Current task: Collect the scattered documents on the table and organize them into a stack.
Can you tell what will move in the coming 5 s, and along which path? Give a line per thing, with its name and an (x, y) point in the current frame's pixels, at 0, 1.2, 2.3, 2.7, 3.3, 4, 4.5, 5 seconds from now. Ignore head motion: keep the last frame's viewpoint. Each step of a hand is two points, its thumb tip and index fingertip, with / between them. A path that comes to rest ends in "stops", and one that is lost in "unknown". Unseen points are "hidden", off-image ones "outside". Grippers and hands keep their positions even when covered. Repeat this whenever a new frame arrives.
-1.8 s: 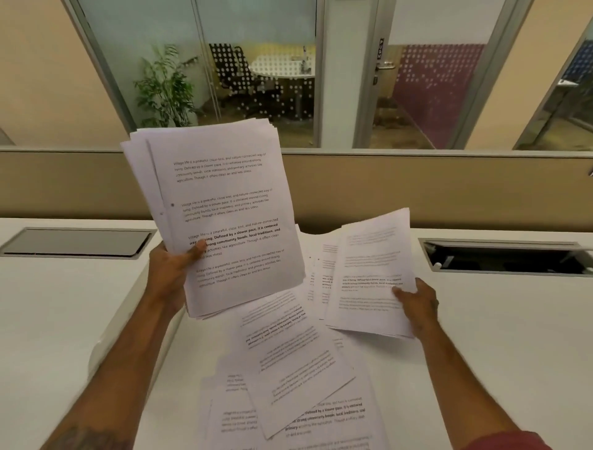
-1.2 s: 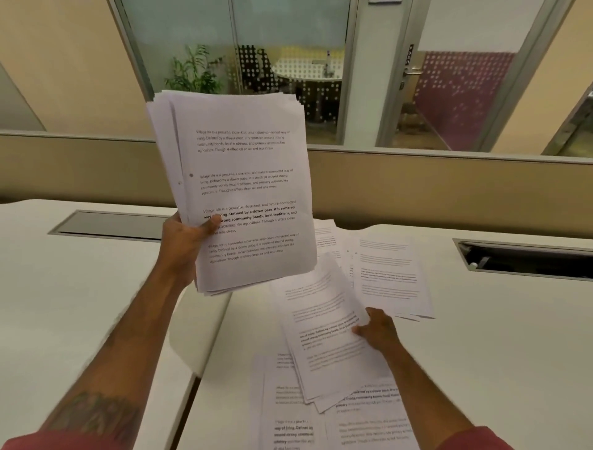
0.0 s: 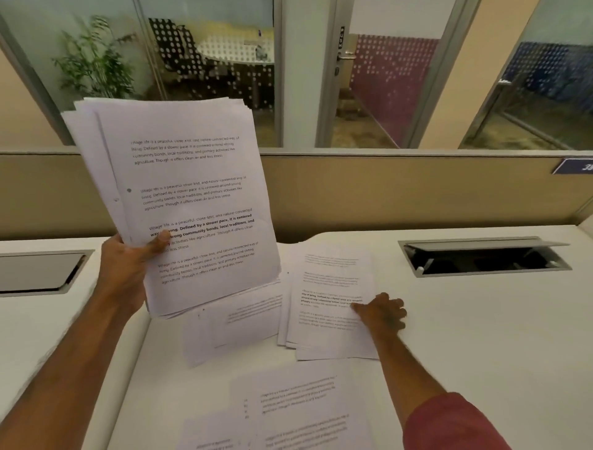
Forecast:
thick stack of printed documents: (185, 204) (148, 256) (318, 421) outside outside (276, 434) (176, 374) (139, 354)
bunch of printed sheets: (332, 302) (330, 260) hidden hidden hidden hidden hidden hidden
left hand: (168, 236)/(164, 218) (140, 288)/(137, 267) outside/(264, 424) (224, 434)/(220, 437) outside/(241, 447) outside/(211, 448) (107, 435)/(108, 400) (76, 422)/(75, 384)
right hand: (352, 307)/(380, 305) (380, 289)/(366, 259) (358, 427)/(366, 391) (390, 379)/(380, 386) (355, 420)/(363, 389) (331, 401)/(328, 366) (324, 413)/(345, 390) outside

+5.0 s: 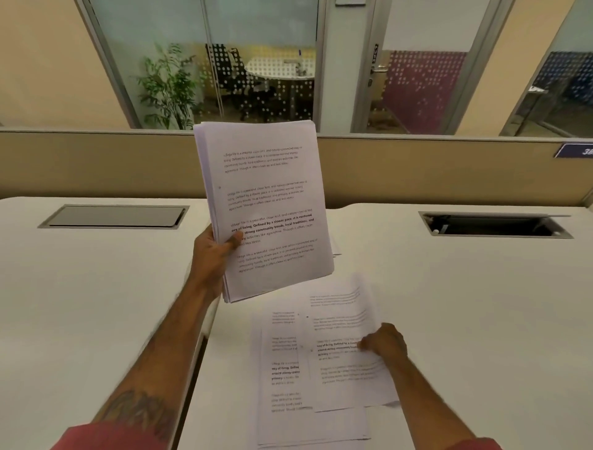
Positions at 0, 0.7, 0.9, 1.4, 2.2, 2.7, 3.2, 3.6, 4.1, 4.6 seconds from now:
thick stack of printed documents: (269, 209) (258, 211) (255, 216) (258, 215) (295, 232) (312, 260) (342, 276) (351, 281) (347, 279) (328, 258)
bunch of printed sheets: (334, 351) (297, 385) (295, 382) (309, 355) (309, 235) hidden hidden hidden hidden hidden
bunch of printed sheets: (336, 247) (336, 247) (336, 247) (336, 247) (336, 247) (336, 247) (336, 247) (336, 247) (336, 247) (315, 238)
left hand: (242, 235)/(239, 220) (231, 241)/(227, 226) (227, 244)/(222, 230) (228, 238)/(225, 225) (251, 234)/(251, 221) (278, 248)/(285, 234) (329, 290)/(310, 265) (320, 242)/(304, 240) (324, 273)/(304, 266) (309, 270)/(300, 262)
right hand: (359, 348)/(378, 336) (316, 379)/(348, 360) (314, 381)/(350, 361) (339, 345)/(345, 330) (355, 226)/(350, 217) (348, 252)/(354, 241) (366, 278)/(372, 256) (396, 225)/(388, 235) (376, 247)/(378, 241) (353, 244)/(354, 237)

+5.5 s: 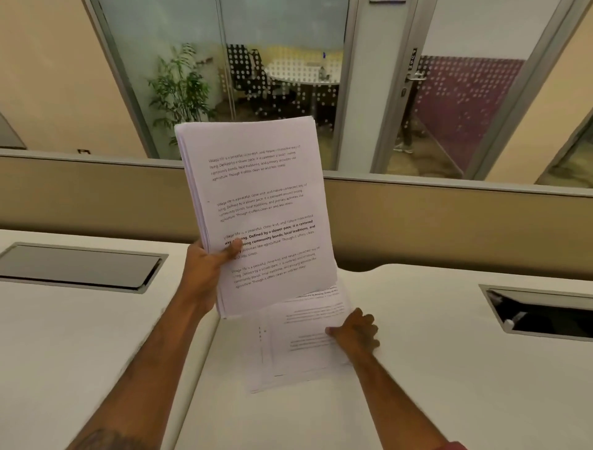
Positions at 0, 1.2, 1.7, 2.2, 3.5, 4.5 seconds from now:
thick stack of printed documents: (261, 215) (219, 198) (214, 201) (222, 231) outside outside
bunch of printed sheets: (301, 336) (296, 314) (271, 327) (336, 312) hidden hidden
left hand: (240, 243)/(236, 228) (206, 231)/(200, 218) (202, 235)/(194, 221) (198, 257)/(194, 242) outside outside
right hand: (325, 330)/(354, 317) (320, 309)/(328, 308) (287, 330)/(317, 315) (365, 320)/(374, 308) outside outside

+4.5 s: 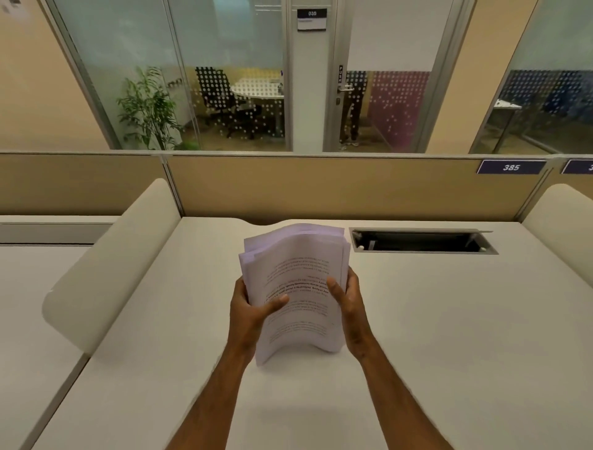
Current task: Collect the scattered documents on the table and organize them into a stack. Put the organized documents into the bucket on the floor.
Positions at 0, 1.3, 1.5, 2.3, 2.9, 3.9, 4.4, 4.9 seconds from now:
thick stack of printed documents: (297, 292) (301, 301) (300, 302) (302, 287) (427, 331) outside outside outside
left hand: (288, 296)/(265, 273) (274, 288)/(257, 276) (271, 293)/(257, 281) (267, 290)/(261, 284) (380, 302)/(381, 302) outside outside outside
right hand: (325, 280)/(334, 263) (324, 276)/(345, 247) (326, 285)/(329, 263) (332, 279)/(339, 275) (482, 337)/(481, 335) outside outside outside

